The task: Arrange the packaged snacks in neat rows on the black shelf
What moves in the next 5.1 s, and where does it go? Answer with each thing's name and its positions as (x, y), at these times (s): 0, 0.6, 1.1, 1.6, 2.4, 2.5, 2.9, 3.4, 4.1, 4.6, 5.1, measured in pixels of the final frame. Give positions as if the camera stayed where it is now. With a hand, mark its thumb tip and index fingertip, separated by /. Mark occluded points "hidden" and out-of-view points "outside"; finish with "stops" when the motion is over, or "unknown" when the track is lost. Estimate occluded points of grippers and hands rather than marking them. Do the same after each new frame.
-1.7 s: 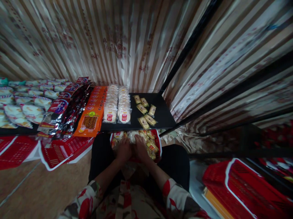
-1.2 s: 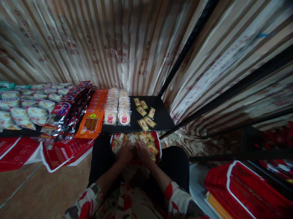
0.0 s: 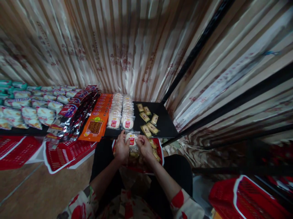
round rice cracker packet with red label: (132, 140) (128, 127) (128, 125) stops
round rice cracker packet with red label: hidden (135, 146) (135, 146) (135, 146) (133, 145) (134, 146) (136, 151) (137, 149) (119, 137) (113, 126) (114, 124)
left hand: (128, 139)/(124, 130) (126, 138)/(127, 131) (127, 136)/(127, 128) (127, 135)/(127, 127) (129, 154)/(131, 148) (129, 156)/(131, 148) (133, 156)/(136, 150) (130, 152)/(130, 143) (118, 142)/(113, 133) (116, 139)/(116, 129) (119, 135)/(118, 128)
right hand: (136, 140)/(138, 138) (133, 128)/(133, 127) (133, 126)/(133, 124) (133, 124)/(133, 122) (135, 152)/(133, 145) (136, 154)/(134, 146) (138, 154)/(135, 147) (143, 149)/(140, 147) (124, 137)/(125, 137) (118, 126)/(118, 126) (123, 129)/(121, 125)

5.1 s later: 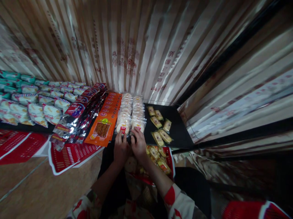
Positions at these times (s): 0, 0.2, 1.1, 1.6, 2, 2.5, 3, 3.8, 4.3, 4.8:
round rice cracker packet with red label: (131, 164) (131, 164) (134, 166) (136, 167) (140, 164) (141, 157) (140, 158) (140, 135) (138, 132) (139, 131)
left hand: (128, 142)/(127, 133) (126, 142)/(126, 134) (129, 160)/(132, 159) (130, 167)/(132, 165) (137, 172)/(140, 169) (136, 170)/(140, 165) (134, 159)/(137, 158) (136, 149)/(140, 141) (135, 146)/(138, 139) (137, 146)/(139, 138)
right hand: (133, 136)/(131, 130) (137, 147)/(132, 144) (138, 167)/(133, 162) (143, 165)/(140, 165) unknown

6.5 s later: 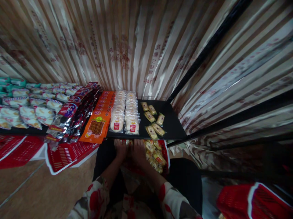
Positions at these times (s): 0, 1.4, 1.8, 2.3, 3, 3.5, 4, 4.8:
round rice cracker packet with red label: hidden hidden hidden (125, 146) (139, 159) (139, 165) (135, 160) (132, 133)
left hand: (123, 141)/(124, 137) (125, 143)/(125, 140) (122, 152)/(122, 148) (123, 153)/(124, 148) (135, 165)/(135, 155) (133, 163)/(133, 157) (130, 158)/(129, 152) (131, 144)/(132, 133)
right hand: (133, 145)/(133, 139) (126, 145)/(124, 140) (124, 154)/(121, 145) (126, 152)/(123, 146) (143, 162)/(139, 155) (143, 163)/(144, 153) (140, 163)/(142, 161) (136, 133)/(136, 133)

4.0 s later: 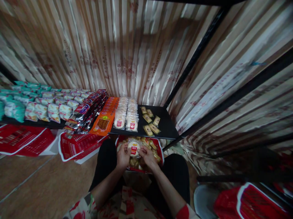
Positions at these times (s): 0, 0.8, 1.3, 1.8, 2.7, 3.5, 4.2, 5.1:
round rice cracker packet with red label: (134, 148) (132, 129) (133, 125) stops
round rice cracker packet with red label: hidden hidden hidden hidden (123, 147) (129, 152) (128, 136) (122, 137)
left hand: (129, 148)/(129, 144) (131, 137)/(132, 129) (131, 134)/(133, 125) (131, 133)/(133, 125) (126, 152)/(124, 146) (127, 153)/(128, 148) (123, 135)/(121, 132) (120, 135)/(122, 132)
right hand: (137, 150)/(139, 150) (135, 129)/(136, 129) (137, 126)/(136, 125) (136, 125)/(137, 123) (129, 150)/(124, 146) (134, 150)/(128, 147) (131, 135)/(128, 134) (124, 137)/(124, 130)

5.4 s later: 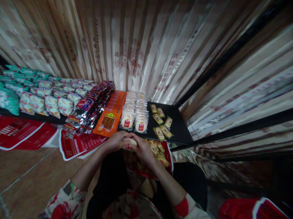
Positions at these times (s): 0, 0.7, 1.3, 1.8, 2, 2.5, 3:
round rice cracker packet with red label: (130, 142) (128, 127) (128, 125) stops
left hand: (130, 141)/(132, 138) (127, 137)/(130, 131) (128, 134)/(129, 130) (130, 129)/(129, 127) (131, 129)/(130, 127) (129, 134)/(131, 130) (125, 134)/(123, 128)
right hand: (130, 145)/(130, 135) (131, 130)/(132, 127) (141, 129)/(145, 121) (140, 127)/(146, 119) stops

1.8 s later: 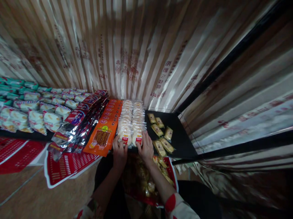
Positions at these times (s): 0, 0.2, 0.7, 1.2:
left hand: (126, 145)/(125, 143) (127, 145)/(126, 142) (125, 152)/(127, 147) (121, 152)/(118, 144)

